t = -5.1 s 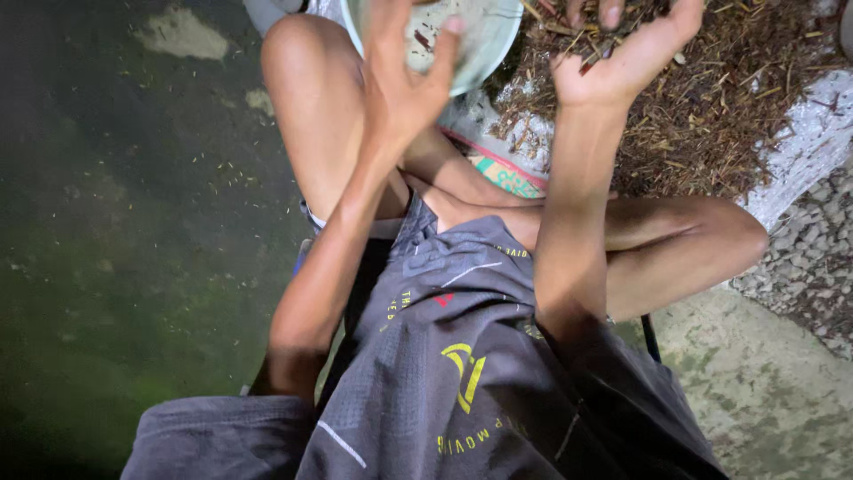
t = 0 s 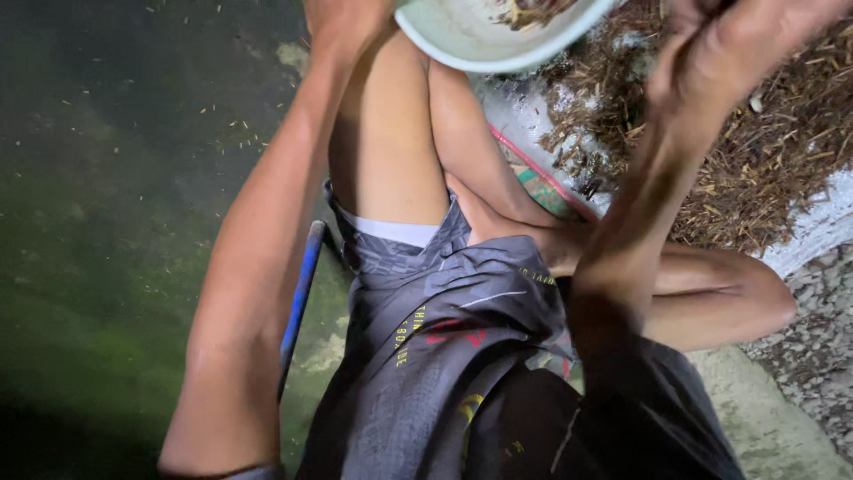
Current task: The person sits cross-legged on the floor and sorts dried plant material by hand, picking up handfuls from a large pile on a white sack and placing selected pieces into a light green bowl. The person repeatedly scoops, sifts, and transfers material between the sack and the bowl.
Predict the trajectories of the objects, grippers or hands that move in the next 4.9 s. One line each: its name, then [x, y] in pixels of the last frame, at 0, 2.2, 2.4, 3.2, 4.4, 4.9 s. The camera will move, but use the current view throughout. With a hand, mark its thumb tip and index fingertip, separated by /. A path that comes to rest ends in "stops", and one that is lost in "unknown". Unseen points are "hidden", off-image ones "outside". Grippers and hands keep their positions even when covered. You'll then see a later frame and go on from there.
light green plastic bowl: hidden [627, 56] [632, 59] [596, 33] [584, 34] [597, 31]
right hand: outside [653, 106]/[664, 79] [645, 106]/[653, 75] [634, 83]/[639, 59] [602, 86]/[601, 74] [645, 82]/[650, 62]

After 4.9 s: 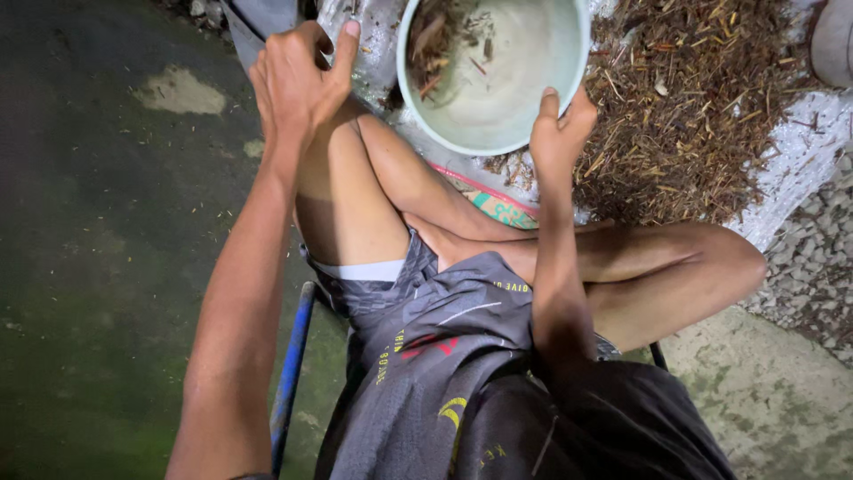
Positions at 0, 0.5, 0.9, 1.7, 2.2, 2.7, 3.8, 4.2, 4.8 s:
light green plastic bowl: [493, 67] [492, 67] [491, 70] [469, 80] stops
right hand: [548, 94]/[547, 78] [551, 93]/[549, 79] [545, 97]/[541, 84] [454, 92]/[455, 80] [434, 83]/[439, 88] [444, 92]/[449, 88] [468, 90]/[453, 90] [422, 87]/[433, 85] [419, 98]/[427, 96]

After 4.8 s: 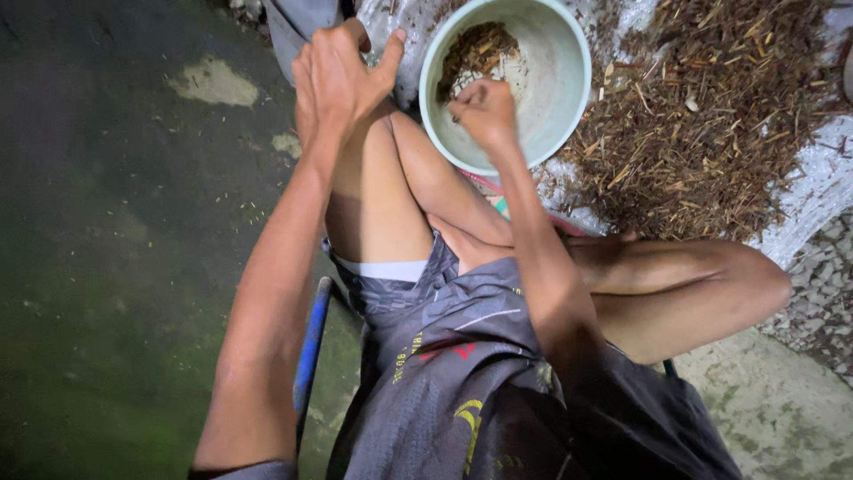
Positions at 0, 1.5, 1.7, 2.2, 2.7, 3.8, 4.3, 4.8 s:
right hand: [449, 102]/[457, 100] [525, 51]/[523, 62] [491, 54]/[489, 50] [490, 77]/[495, 56] [489, 78]/[490, 70] unknown

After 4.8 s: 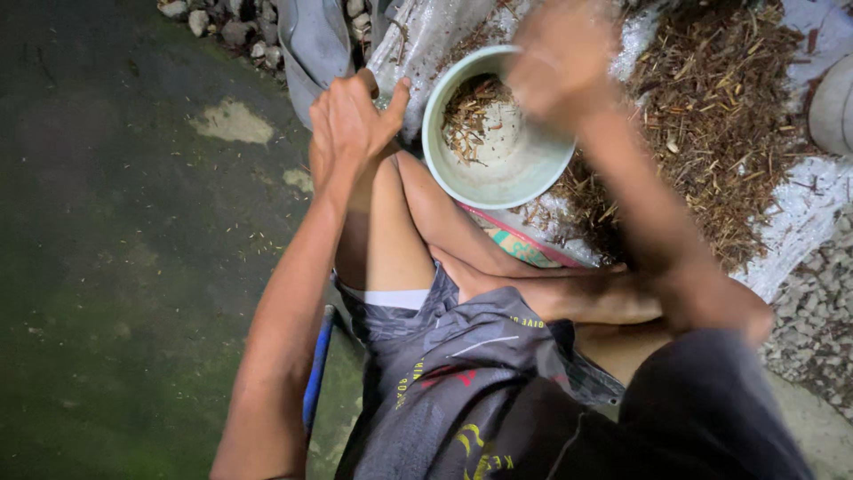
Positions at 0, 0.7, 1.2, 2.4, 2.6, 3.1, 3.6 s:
right hand: [506, 74]/[511, 52] [483, 132]/[487, 116] [480, 105]/[484, 98] [513, 113]/[505, 113] [468, 116]/[471, 117] [499, 128]/[498, 127] [478, 128]/[483, 116]

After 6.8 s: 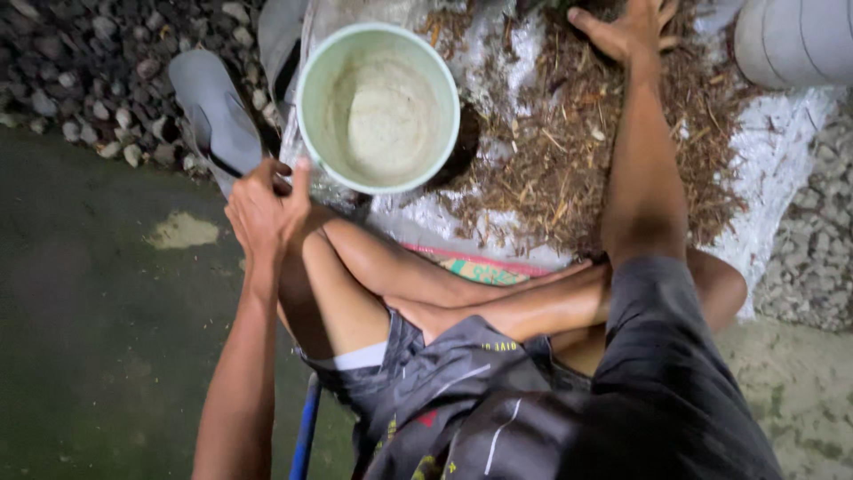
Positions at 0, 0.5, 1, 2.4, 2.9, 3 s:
light green plastic bowl: [378, 108] [383, 147] [207, 124] [282, 148] stops
handful of dried brown plant material: hidden [602, 45] [569, 66] [556, 99] hidden hidden
left hand: [310, 160]/[284, 167] [321, 179]/[305, 173] [208, 187]/[213, 191] [241, 169]/[218, 163] [244, 167]/[225, 165] [242, 166]/[229, 166]

